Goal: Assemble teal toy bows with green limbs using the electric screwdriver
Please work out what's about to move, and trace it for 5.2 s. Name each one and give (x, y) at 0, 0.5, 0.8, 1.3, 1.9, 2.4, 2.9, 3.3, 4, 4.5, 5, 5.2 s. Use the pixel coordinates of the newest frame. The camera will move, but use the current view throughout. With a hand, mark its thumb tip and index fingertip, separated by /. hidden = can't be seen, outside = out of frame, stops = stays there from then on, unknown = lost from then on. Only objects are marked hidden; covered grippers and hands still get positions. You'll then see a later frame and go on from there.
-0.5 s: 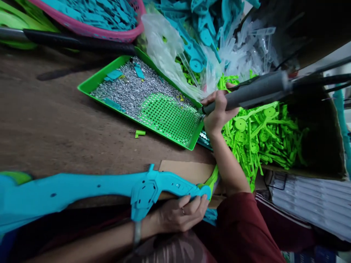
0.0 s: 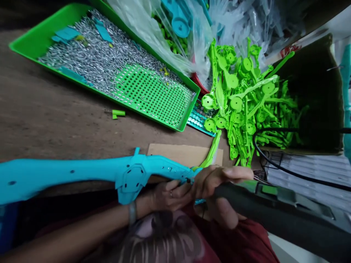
teal toy bow with green limbs: (131, 175) (132, 176) (132, 176) (126, 172) (123, 172) (125, 177) (130, 178) (131, 177) (120, 178) (106, 181) (92, 206) (97, 186)
gray electric screwdriver: (249, 111) (257, 207) (246, 73) (243, 69) (295, 177) (291, 195) (267, 221) (257, 200) (237, 89) (237, 89) (237, 89) (256, 95)

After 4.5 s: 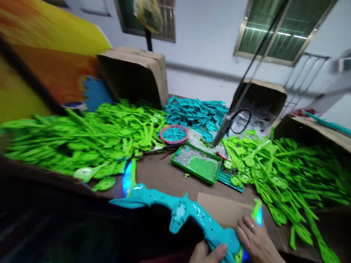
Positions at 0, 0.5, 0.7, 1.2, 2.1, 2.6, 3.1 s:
teal toy bow with green limbs: (180, 210) (177, 214) (179, 207) (180, 206) (188, 211) (190, 205) (178, 204)
gray electric screwdriver: (222, 130) (222, 130) (254, 152) (248, 152) (238, 153) stops
right hand: (244, 246)/(230, 244) (235, 228)/(224, 213) (244, 172)/(247, 162) unknown

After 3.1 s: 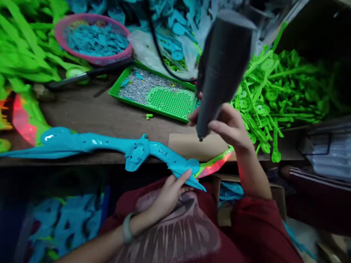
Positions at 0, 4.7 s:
gray electric screwdriver: (222, 69) (224, 62)
left hand: (192, 171)/(192, 173) (153, 102)/(162, 100)
right hand: (211, 124)/(197, 108) (190, 61)/(202, 50)

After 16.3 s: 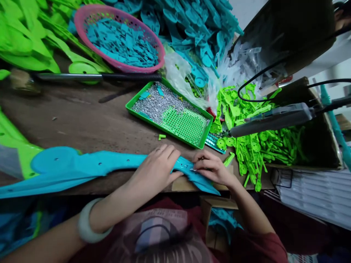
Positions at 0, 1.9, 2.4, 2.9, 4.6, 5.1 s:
teal toy bow with green limbs: (154, 163) (169, 189) (169, 191) (170, 194) (177, 198) (171, 180)
mallet with black grip: (101, 77) (37, 141) (100, 159) (135, 203) hidden (143, 143)
left hand: (179, 171)/(177, 162) (172, 197)/(176, 187) (170, 195)/(178, 187) (162, 193)/(177, 182) (172, 204)/(196, 195) (176, 185)/(190, 173)
right hand: (198, 172)/(194, 173) (33, 160)/outside (97, 185)/(47, 173) (153, 208)/(104, 208) unknown

